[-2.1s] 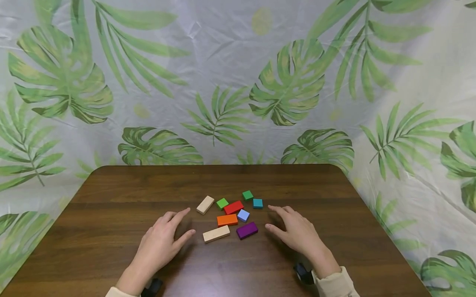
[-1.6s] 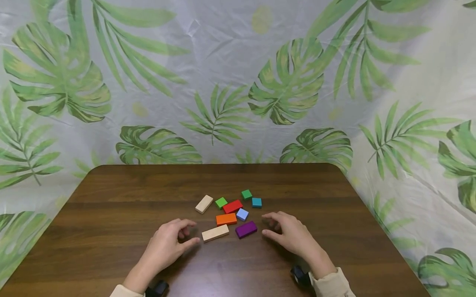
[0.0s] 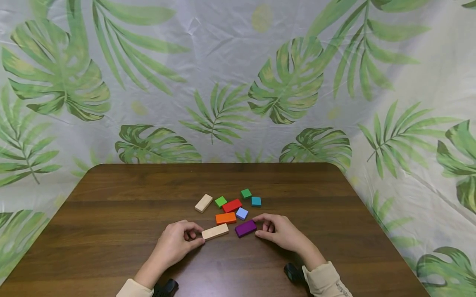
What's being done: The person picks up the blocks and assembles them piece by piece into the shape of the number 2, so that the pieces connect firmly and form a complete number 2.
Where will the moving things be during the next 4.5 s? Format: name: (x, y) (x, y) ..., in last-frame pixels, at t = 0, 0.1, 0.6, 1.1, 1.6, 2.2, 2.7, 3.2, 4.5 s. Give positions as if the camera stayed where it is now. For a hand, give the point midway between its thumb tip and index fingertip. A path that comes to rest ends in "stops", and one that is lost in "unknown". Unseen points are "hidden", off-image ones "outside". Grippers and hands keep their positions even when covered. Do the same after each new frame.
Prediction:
long natural wood block: (215, 232) (215, 232) (215, 237) (215, 244) stops
purple rectangular block: (245, 229) (245, 229) (245, 229) (245, 229) (245, 229) (246, 231) (245, 236) (242, 240) (240, 241)
right hand: (257, 225) (256, 225) (257, 225) (257, 224) (256, 222) (257, 227) (257, 234) (254, 239) (252, 241)

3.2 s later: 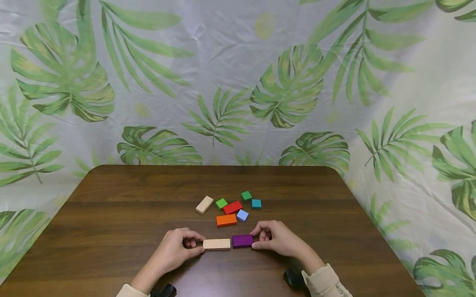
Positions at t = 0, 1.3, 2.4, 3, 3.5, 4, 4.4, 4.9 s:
right hand: (255, 240) (252, 242) (253, 243) (253, 243) (253, 243) (253, 236) (250, 226) (242, 220)

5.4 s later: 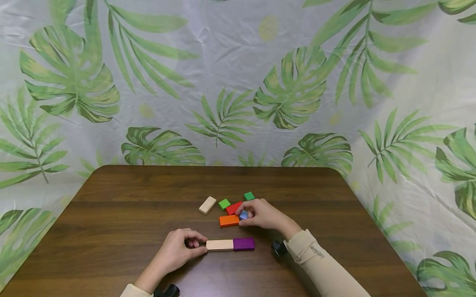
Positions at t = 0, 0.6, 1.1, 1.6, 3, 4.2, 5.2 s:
orange rectangular block: (229, 221) (229, 221) (228, 221) (224, 223) (213, 229) stops
right hand: (241, 219) (243, 218) (240, 219) (236, 220) (224, 224) stops

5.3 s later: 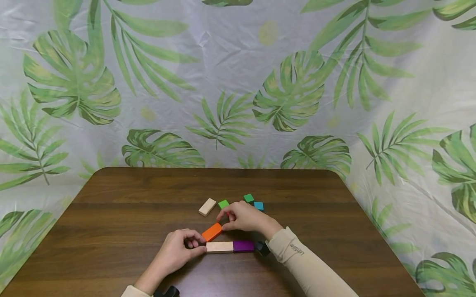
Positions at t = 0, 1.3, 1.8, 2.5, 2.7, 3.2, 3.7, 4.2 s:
red rectangular block: (233, 210) (233, 210) (233, 210) (234, 210) (235, 210) (232, 213) (230, 216) (229, 220)
right hand: (224, 224) (243, 208) (245, 206) (244, 206) (244, 206) (242, 209) (240, 212) (239, 215)

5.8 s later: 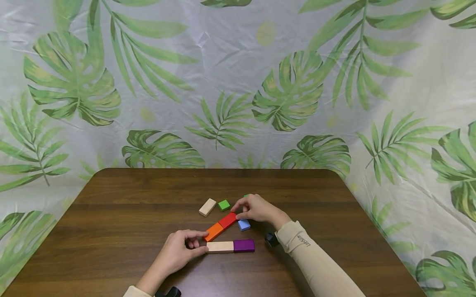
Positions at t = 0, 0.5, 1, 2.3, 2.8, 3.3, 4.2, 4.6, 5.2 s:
light blue square block: (244, 224) (244, 224) (244, 224) (244, 224) (244, 224) (244, 222) (243, 214) stops
right hand: (237, 214) (237, 214) (237, 213) (248, 221) (249, 223) (249, 221) (248, 213) (247, 211) (245, 209)

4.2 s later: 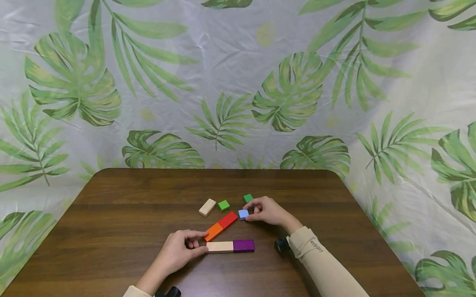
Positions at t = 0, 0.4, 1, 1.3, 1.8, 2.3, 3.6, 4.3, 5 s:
right hand: (248, 213) (247, 211) (244, 209) (244, 210) (242, 210) (242, 209) (240, 209) (243, 206) (252, 198)

